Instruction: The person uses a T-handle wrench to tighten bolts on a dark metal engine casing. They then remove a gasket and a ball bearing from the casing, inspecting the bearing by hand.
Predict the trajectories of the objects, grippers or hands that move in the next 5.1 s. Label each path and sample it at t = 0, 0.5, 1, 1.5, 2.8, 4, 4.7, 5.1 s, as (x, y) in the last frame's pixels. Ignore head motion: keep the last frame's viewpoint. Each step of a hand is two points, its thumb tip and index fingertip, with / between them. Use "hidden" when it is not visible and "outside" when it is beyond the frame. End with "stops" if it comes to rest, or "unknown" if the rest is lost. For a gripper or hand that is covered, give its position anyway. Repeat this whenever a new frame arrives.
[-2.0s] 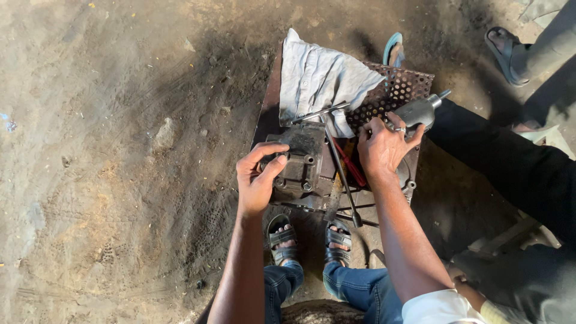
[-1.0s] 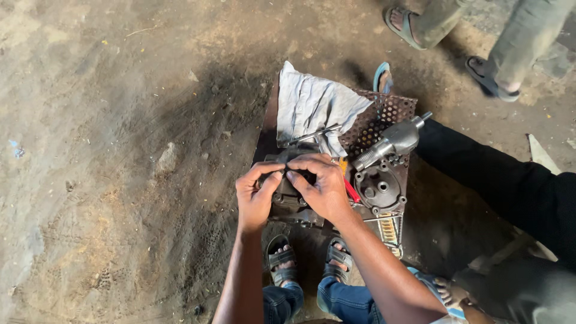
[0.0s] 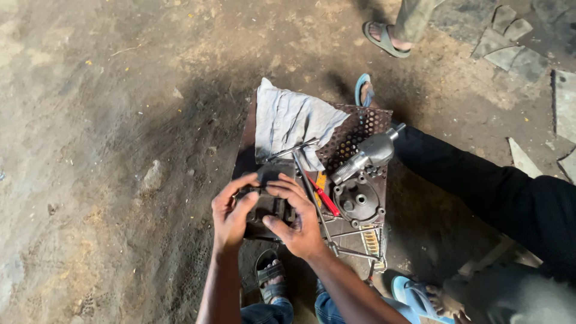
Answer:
dark metal engine casing: (269, 198) (268, 200) (266, 200) (266, 201) (265, 201) (282, 214) (288, 215) (289, 210)
white cloth rag: (292, 124) (292, 124) (292, 124) (292, 124) (292, 124) (292, 124) (291, 116) (289, 112)
left hand: (253, 196)/(255, 185) (250, 195)/(256, 184) (254, 194)/(255, 186) (255, 195)/(253, 186) (256, 192)/(249, 189) (319, 160)/(326, 160) (325, 170)/(326, 158) (305, 159)/(313, 146)

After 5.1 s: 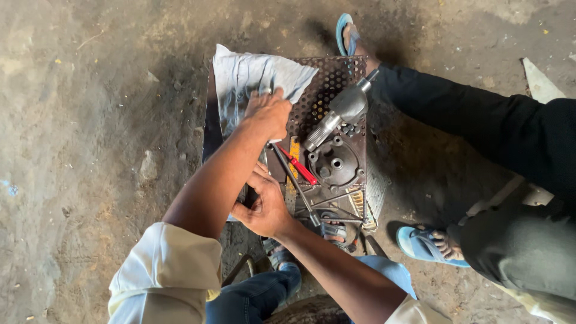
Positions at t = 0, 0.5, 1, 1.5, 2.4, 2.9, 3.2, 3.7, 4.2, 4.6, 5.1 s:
dark metal engine casing: (248, 189) (238, 173) (239, 176) (231, 186) stops
white cloth rag: (254, 81) (250, 79) (251, 95) stops
left hand: (277, 129)/(285, 114) (257, 112)/(260, 103) (191, 153)/(193, 145) (215, 208)/(217, 195) (222, 208)/(209, 201) (218, 210)/(210, 198) (217, 207)/(211, 199) (218, 208)/(214, 197) (223, 205)/(211, 199) (215, 210)/(216, 197) (220, 209)/(215, 197)
right hand: (222, 205)/(225, 174) (227, 200)/(226, 175) (233, 198)/(232, 172) (252, 191)/(239, 179) (238, 208)/(234, 199) stops

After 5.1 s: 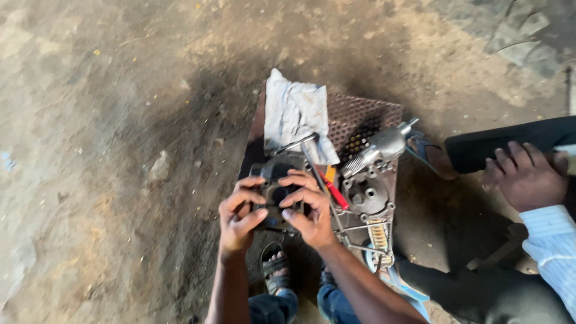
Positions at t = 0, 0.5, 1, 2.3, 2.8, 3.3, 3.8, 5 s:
left hand: (263, 215)/(260, 202) (267, 212)/(263, 200) (264, 216)/(265, 198) (260, 214)/(265, 200) (257, 216)/(265, 202) (254, 217)/(259, 204) (258, 216)/(261, 203) (262, 193)/(261, 180)

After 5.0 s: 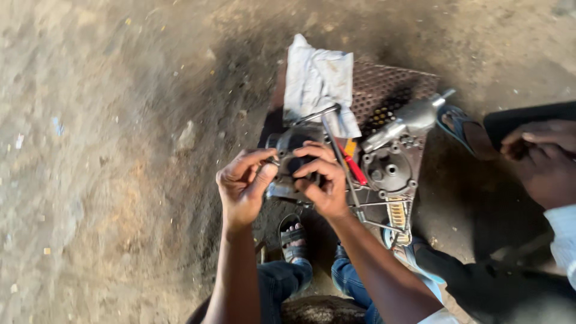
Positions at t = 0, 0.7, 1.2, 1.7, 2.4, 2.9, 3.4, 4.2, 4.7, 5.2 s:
dark metal engine casing: (292, 165) (319, 176) (317, 177) (317, 178) (312, 169) (299, 159) (290, 169) stops
white cloth rag: (320, 85) (320, 85) (317, 79) (313, 78) (316, 70) (319, 86) stops
left hand: (276, 165)/(275, 152) (363, 127)/(370, 123) (359, 129)/(365, 124) (344, 130)/(354, 115) (360, 112)/(364, 104) (249, 154)/(249, 149) (284, 189)/(281, 148) stops

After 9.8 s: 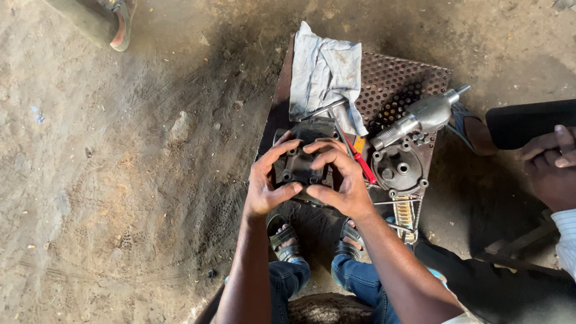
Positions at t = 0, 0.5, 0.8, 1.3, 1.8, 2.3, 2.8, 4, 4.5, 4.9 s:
T-handle wrench: (345, 144) (345, 144) (345, 144) (345, 144) (345, 144) (345, 144) (345, 144) (345, 144) (345, 144) (335, 156)
right hand: (311, 190)/(313, 172) (311, 192)/(312, 175) (309, 191)/(312, 175) (311, 192)/(309, 173) (307, 192)/(314, 176) (307, 188)/(309, 175) (311, 186)/(303, 174) (368, 130)/(367, 124) (341, 122)/(342, 116) (333, 114)/(336, 113)

